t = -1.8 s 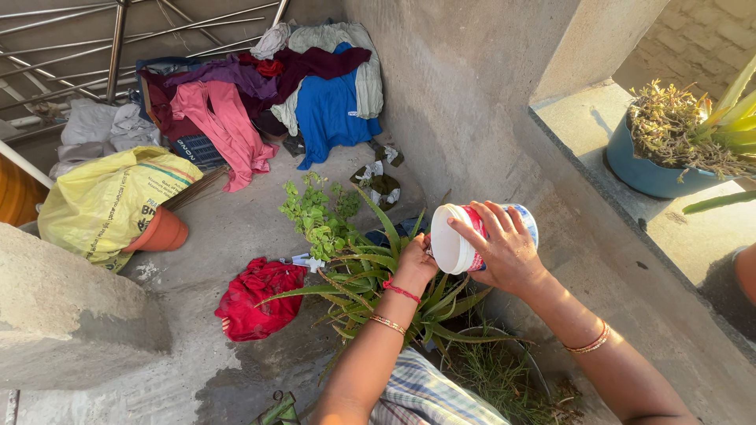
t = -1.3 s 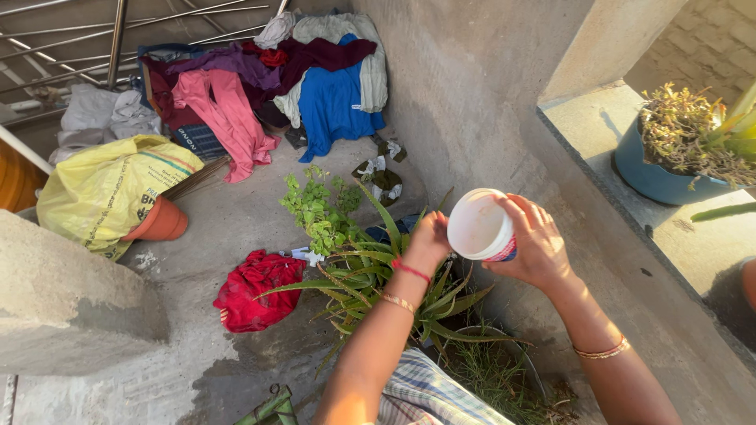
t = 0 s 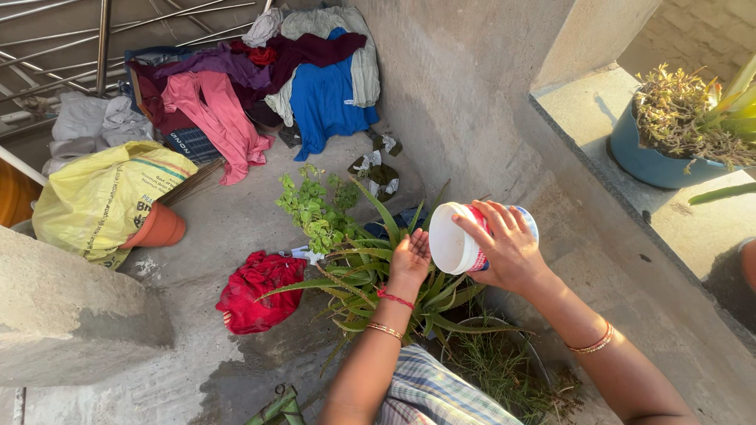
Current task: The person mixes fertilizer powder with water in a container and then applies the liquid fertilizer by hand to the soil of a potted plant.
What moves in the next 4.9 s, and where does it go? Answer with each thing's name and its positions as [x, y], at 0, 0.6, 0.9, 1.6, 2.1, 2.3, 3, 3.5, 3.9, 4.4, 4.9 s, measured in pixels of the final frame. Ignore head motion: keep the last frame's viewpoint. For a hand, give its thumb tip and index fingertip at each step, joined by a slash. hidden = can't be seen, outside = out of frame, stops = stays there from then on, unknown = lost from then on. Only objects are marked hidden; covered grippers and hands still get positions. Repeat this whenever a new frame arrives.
white plastic tub with pink and blue label: [481, 237] [479, 238] [475, 226] [482, 235] [467, 236] [467, 231] [476, 220] [474, 230] [486, 236] [491, 236] [502, 235]
left hand: [406, 236]/[420, 234] [421, 235]/[430, 233] [429, 227]/[438, 221] [357, 249]/[359, 249] [403, 236]/[413, 238] [410, 227]/[426, 223] [395, 193]/[402, 194] [412, 239]/[425, 251] [431, 218]/[444, 222] [433, 231]/[442, 231] [447, 235]/[457, 234]
right hand: [469, 275]/[457, 216] [472, 278]/[445, 223] [479, 267]/[483, 196] [482, 274]/[488, 205] [457, 270]/[446, 210] [461, 270]/[435, 211] [479, 260]/[492, 188] [475, 270]/[485, 199] [481, 275]/[482, 206] [478, 273]/[463, 215] [493, 273]/[487, 207]

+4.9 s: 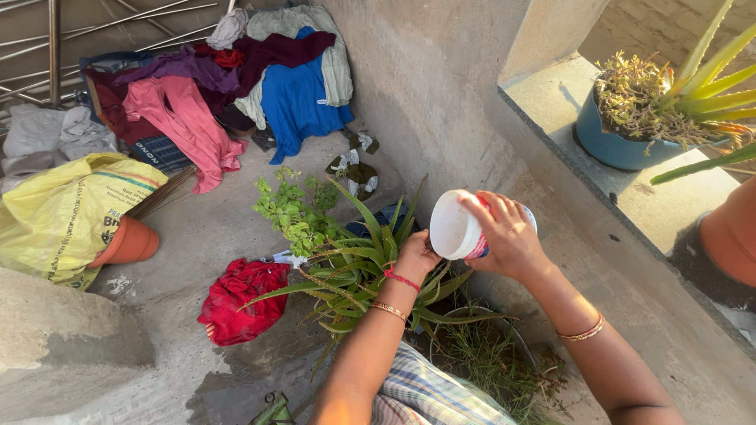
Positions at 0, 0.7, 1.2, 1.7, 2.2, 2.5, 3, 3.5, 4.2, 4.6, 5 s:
white plastic tub with pink and blue label: [477, 226] [481, 234] [468, 241] [481, 239] [476, 230] [473, 231] [476, 240] [493, 238] [494, 229] [483, 236] [475, 239]
left hand: [427, 229]/[436, 228] [371, 242]/[378, 249] [407, 240]/[418, 240] [427, 240]/[442, 233] [405, 201]/[413, 200] [374, 219]/[381, 221] [411, 239]/[423, 239] [427, 235]/[441, 231] [388, 210]/[395, 211] [385, 259]/[391, 260] [411, 236]/[424, 234]
right hand: [471, 262]/[461, 199] [477, 271]/[476, 204] [459, 278]/[440, 221] [472, 279]/[446, 223] [478, 267]/[489, 196] [475, 270]/[486, 201] [467, 276]/[455, 215] [484, 278]/[458, 220] [496, 272]/[503, 201] [478, 277]/[472, 208] [465, 278]/[442, 222]

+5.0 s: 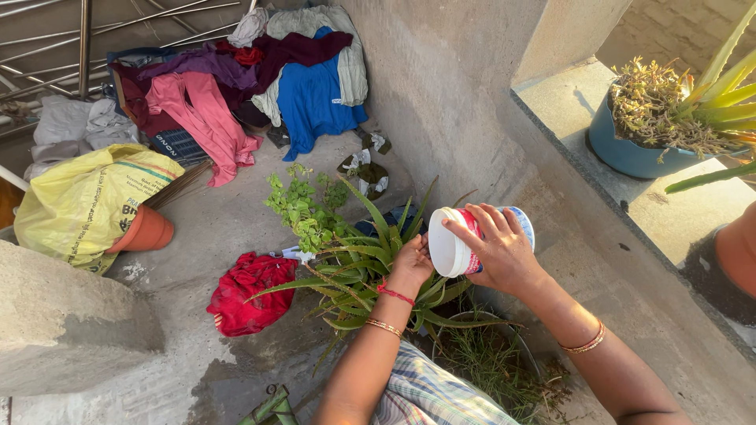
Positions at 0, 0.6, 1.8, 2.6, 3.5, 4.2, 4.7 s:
white plastic tub with pink and blue label: [478, 240] [481, 230] [462, 237] [465, 227] [457, 241] [473, 230] [481, 227]
left hand: [417, 236]/[430, 235] [433, 227]/[448, 224] [405, 234]/[419, 235] [417, 218]/[427, 217] [388, 248]/[399, 248] [421, 223]/[428, 223] [431, 226]/[441, 223]
right hand: [467, 278]/[446, 221] [480, 270]/[474, 201] [453, 275]/[433, 215] [466, 266]/[457, 198] [456, 279]/[446, 213] [464, 267]/[441, 210] [471, 262]/[449, 207]

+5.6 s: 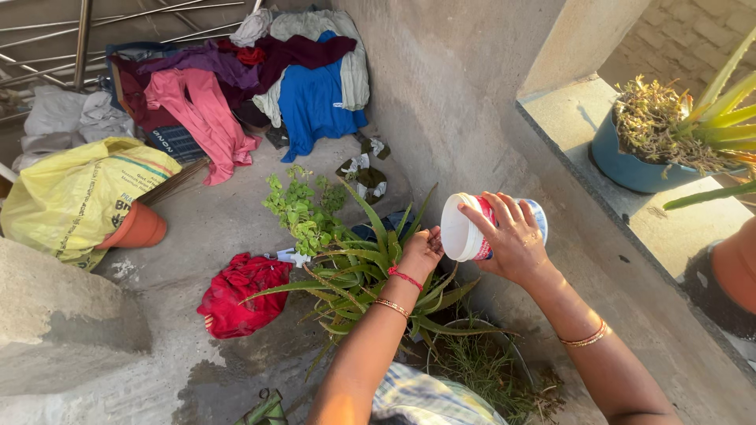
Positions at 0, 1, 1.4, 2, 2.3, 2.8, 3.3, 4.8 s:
white plastic tub with pink and blue label: [491, 226] [482, 228] [472, 227] [474, 228] [479, 231] [472, 236] [479, 233] [480, 225]
left hand: [427, 229]/[437, 229] [379, 255]/[384, 258] [406, 235]/[415, 237] [404, 193]/[415, 195] [369, 220]/[373, 224] [393, 243]/[407, 245] [416, 234]/[429, 234] [414, 225]/[429, 225]
right hand: [478, 265]/[462, 208] [473, 264]/[461, 204] [462, 263]/[440, 210] [479, 263]/[483, 194] [479, 268]/[484, 200] [464, 271]/[447, 215] [473, 271]/[443, 214] [472, 264]/[444, 209]

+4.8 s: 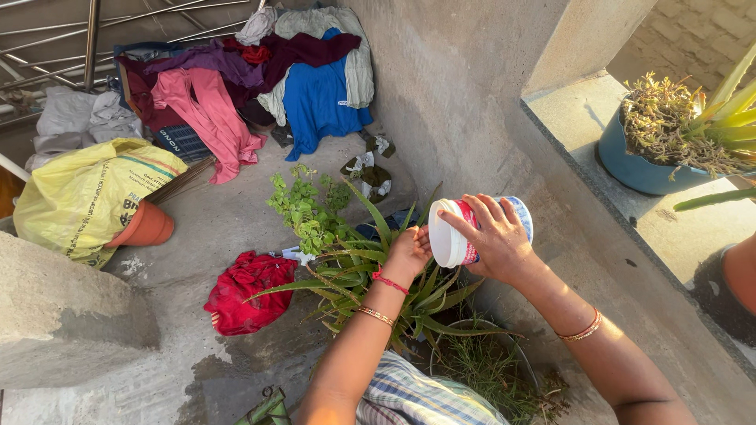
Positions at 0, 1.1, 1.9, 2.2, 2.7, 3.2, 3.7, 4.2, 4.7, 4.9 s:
white plastic tub with pink and blue label: [478, 229] [486, 228] [472, 237] [478, 229] [471, 240] [475, 245] [460, 239] [467, 234] [455, 235] [457, 234]
left hand: [415, 226]/[430, 226] [357, 227]/[362, 230] [413, 238]/[425, 235] [402, 197]/[410, 198] [385, 242]/[387, 247] [394, 237]/[400, 244] [404, 250]/[408, 246] [402, 248]/[406, 242] [398, 230]/[403, 232] [392, 226]/[406, 227]
right hand: [470, 268]/[442, 213] [480, 264]/[475, 197] [464, 278]/[433, 221] [472, 268]/[466, 201] [467, 279]/[457, 212] [465, 283]/[448, 219] [448, 275]/[419, 222] [455, 273]/[427, 212] [449, 273]/[441, 206] [443, 270]/[423, 213]

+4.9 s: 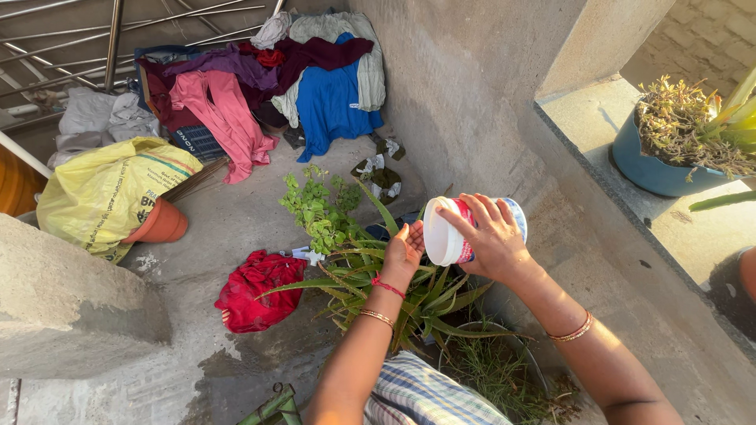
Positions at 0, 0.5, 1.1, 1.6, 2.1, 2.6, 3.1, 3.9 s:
white plastic tub with pink and blue label: [474, 229] [477, 230] [503, 226] [488, 225] [491, 216] [510, 216] [487, 223] [455, 200]
left hand: [406, 224]/[420, 225] [412, 235]/[422, 233] [385, 207]/[391, 209] [401, 237]/[410, 241] [428, 228]/[443, 226] [390, 195]/[400, 197] [404, 242]/[403, 250] [379, 239]/[382, 253]
right hand: [459, 264]/[441, 207] [464, 270]/[434, 218] [492, 260]/[478, 201] [473, 261]/[451, 205] [476, 252]/[445, 207] [493, 258]/[473, 199] [475, 262]/[442, 209] [442, 226]/[402, 200]

